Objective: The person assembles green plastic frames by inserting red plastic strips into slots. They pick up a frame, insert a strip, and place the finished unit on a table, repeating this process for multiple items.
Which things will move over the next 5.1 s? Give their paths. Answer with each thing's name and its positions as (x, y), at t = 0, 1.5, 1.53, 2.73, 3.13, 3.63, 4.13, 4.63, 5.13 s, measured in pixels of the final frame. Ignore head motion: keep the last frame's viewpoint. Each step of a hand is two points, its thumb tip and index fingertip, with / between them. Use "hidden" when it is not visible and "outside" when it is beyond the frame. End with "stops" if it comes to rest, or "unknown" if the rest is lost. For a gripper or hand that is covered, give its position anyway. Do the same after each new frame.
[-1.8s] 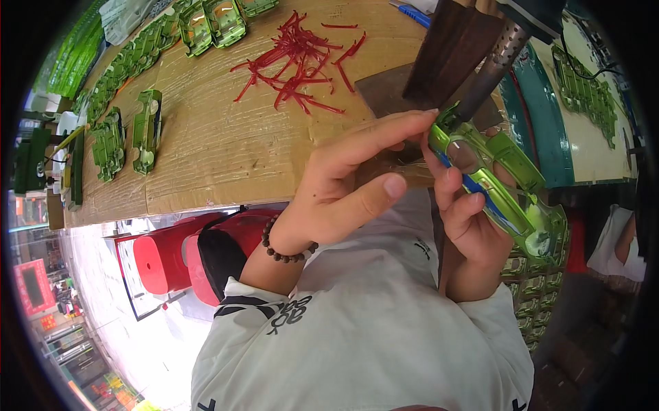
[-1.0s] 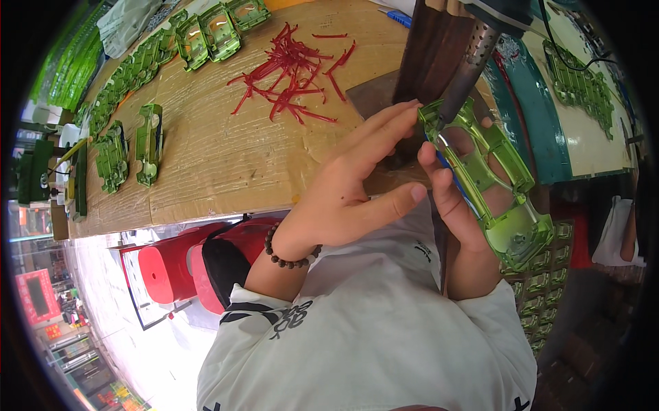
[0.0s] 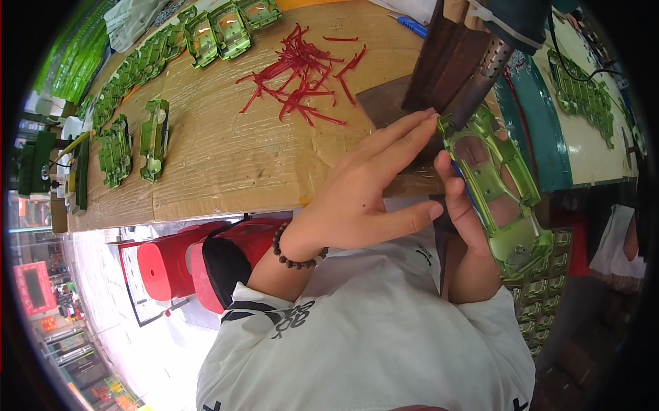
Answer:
green plastic toy car frame: (154, 140) (147, 137) (147, 139) (155, 148) (193, 155) (228, 140) (245, 144) (251, 153) (257, 157)
thin red plastic strip: hidden hidden hidden (322, 155) (331, 151) (322, 164) (327, 108) (299, 95) (305, 109)
left hand: (429, 210)/(430, 122) (168, 133)/(139, 131) (170, 136)/(141, 132) (187, 141)/(154, 131) (215, 150)/(232, 112) (251, 155)/(256, 103) (266, 173)/(267, 111) (273, 184)/(271, 116) (278, 190)/(271, 117)
right hand: (513, 143)/(480, 126) (395, 240)/(408, 230) (372, 210)/(379, 199) (345, 158)/(326, 134) (344, 165)/(329, 155) (348, 171)/(332, 157) (335, 115)/(312, 99) (328, 86)/(293, 75) (339, 99)/(305, 89)

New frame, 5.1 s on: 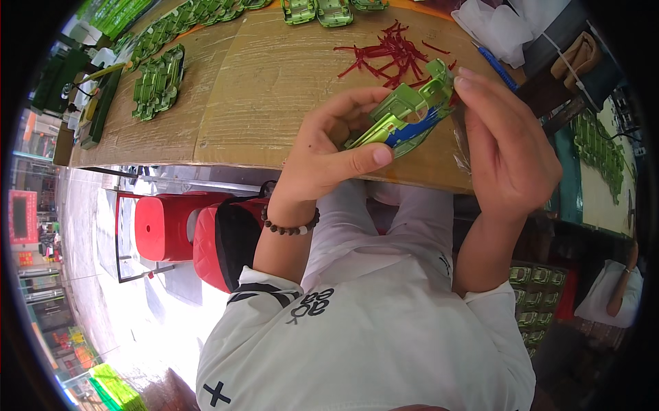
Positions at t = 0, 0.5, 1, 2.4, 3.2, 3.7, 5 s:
green plastic toy car frame: (406, 113) (404, 116) (399, 112) (435, 204) (508, 193) (527, 200) (525, 203)
thin red plastic strip: (453, 92) (451, 110) hidden hidden hidden hidden hidden
left hand: (393, 154)/(384, 90) (392, 158)/(382, 92) (384, 158)/(374, 90) (424, 253)/(409, 177) (497, 176)/(486, 68) (478, 144)/(480, 101) (481, 178)/(496, 136)
right hand: (475, 97)/(471, 80) (445, 116)/(462, 99) (421, 107)/(452, 93) (442, 228)/(488, 186) (525, 162)/(497, 144) (528, 170)/(510, 146) (542, 172)/(515, 147)

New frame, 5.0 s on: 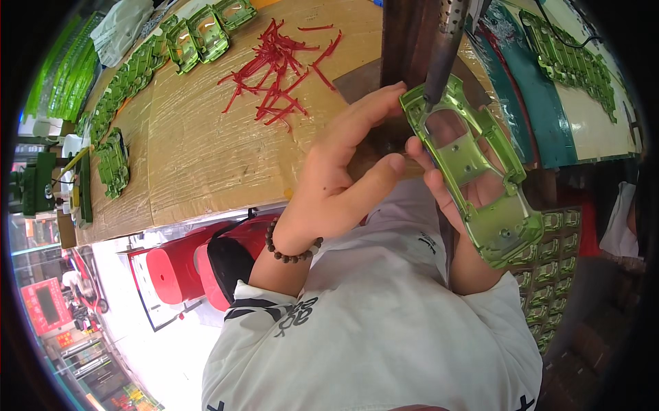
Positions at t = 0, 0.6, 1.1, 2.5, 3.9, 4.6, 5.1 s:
green plastic toy car frame: (471, 171) (485, 173) (490, 173) (552, 59) hidden hidden hidden
green plastic toy car frame: (120, 159) (120, 159) (120, 159) hidden (164, 142) (152, 154) (157, 172)
green plastic toy car frame: (111, 164) (111, 164) (111, 164) (111, 164) (153, 130) (150, 146) (150, 146)
green plastic toy car frame: (104, 169) (104, 169) (104, 169) (104, 169) (144, 112) stops
thin red plastic strip: hidden hidden hidden hidden (272, 109) (275, 114) (251, 134)
left hand: (393, 160)/(399, 100) (386, 176)/(409, 101) (388, 178)/(414, 101) (347, 128)/(355, 89) (192, 139)/(167, 120) (205, 149)/(196, 129) (199, 173)/(187, 137)
right hand: (492, 119)/(435, 103) (505, 125)/(447, 98) (514, 134)/(459, 104) (540, 44)/(553, 42) (302, 128)/(294, 124) (298, 118)/(281, 103) (269, 138)/(258, 123)

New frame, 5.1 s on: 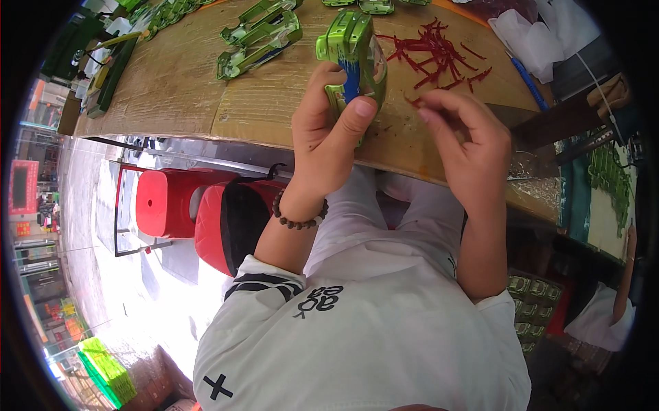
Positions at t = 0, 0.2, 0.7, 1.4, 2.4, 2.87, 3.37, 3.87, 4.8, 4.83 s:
green plastic toy car frame: (353, 68) (354, 69) (359, 64) (355, 65) (427, 189) (433, 194) (437, 195) (443, 202) (534, 214) (537, 211)
thin red plastic strip: (414, 102) (408, 136) (415, 129) (460, 150) (497, 194) (488, 208) (474, 211) (472, 210) hidden hidden
left hand: (357, 102)/(349, 61) (358, 98)/(354, 59) (374, 106)/(369, 90) (374, 112)/(367, 95) (430, 249)/(420, 216) (432, 254)/(422, 222) (437, 254)/(428, 224) (441, 256)/(435, 227) (508, 184)/(501, 130) (510, 180)/(506, 134)
right hand: (429, 116)/(428, 98) (421, 142)/(421, 129) (433, 147)/(428, 133) (455, 157)/(472, 141) (492, 194)/(506, 177) (488, 214)/(498, 186) (475, 213)/(485, 191) (466, 209)/(481, 194) (542, 193)/(523, 165) (542, 191)/(525, 164)

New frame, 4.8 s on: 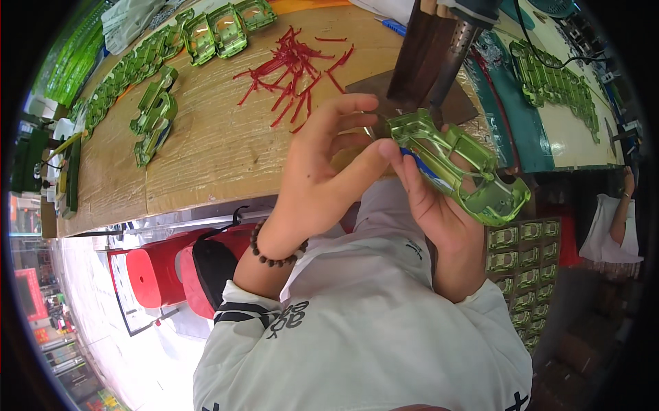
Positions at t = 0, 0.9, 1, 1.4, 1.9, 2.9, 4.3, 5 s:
green plastic toy car frame: (458, 166) (477, 163) (478, 164) (478, 171) (477, 168) (478, 172) (602, 132) hidden
green plastic toy car frame: (153, 133) (153, 133) (153, 133) (153, 133) (153, 133) (153, 133) (153, 133) (165, 123)
left hand: (385, 153)/(371, 106) (388, 179)/(401, 111) (390, 181)/(403, 114) (390, 187)/(403, 116) (406, 184)/(405, 98) (401, 192)/(414, 107) (374, 157)/(358, 81) (176, 134)/(159, 109)
right hand: (458, 141)/(419, 124) (469, 123)/(423, 103) (470, 124)/(422, 103) (466, 124)/(419, 109) (481, 123)/(440, 103) (485, 123)/(453, 114) (588, 130)/(590, 138) (322, 141)/(313, 118)

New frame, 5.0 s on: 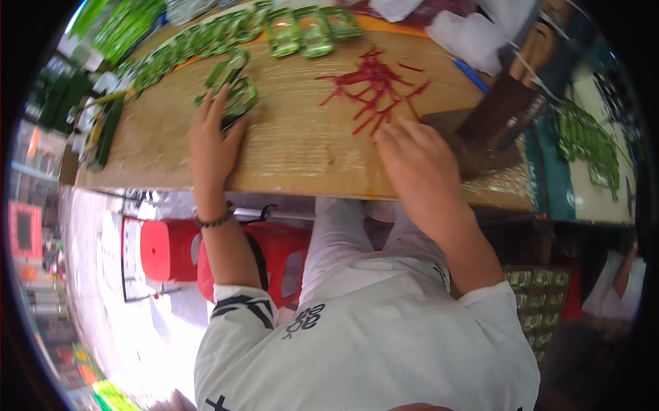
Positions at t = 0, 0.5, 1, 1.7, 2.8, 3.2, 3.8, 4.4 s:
green plastic toy car frame: (236, 103) (220, 102) (326, 126) (330, 138) (356, 200) (423, 226) (448, 229) (440, 220)
thin red plastic strip: hidden (354, 131) (412, 116) (385, 118) (406, 190) hidden hidden (446, 207)
left hand: (243, 116)/(231, 88) (227, 117)/(219, 102) (361, 172)/(352, 141) (372, 189)/(368, 144) (377, 248)/(386, 201) (386, 276)/(398, 230) (409, 278)/(418, 231) (413, 237)/(423, 223)
right hand: (394, 159)/(390, 136) (382, 146)/(380, 136) (411, 112)/(419, 88) (403, 126)/(386, 113) (368, 233)/(400, 205) (379, 268)/(412, 241) (400, 262)/(439, 233) (399, 269)/(448, 199)

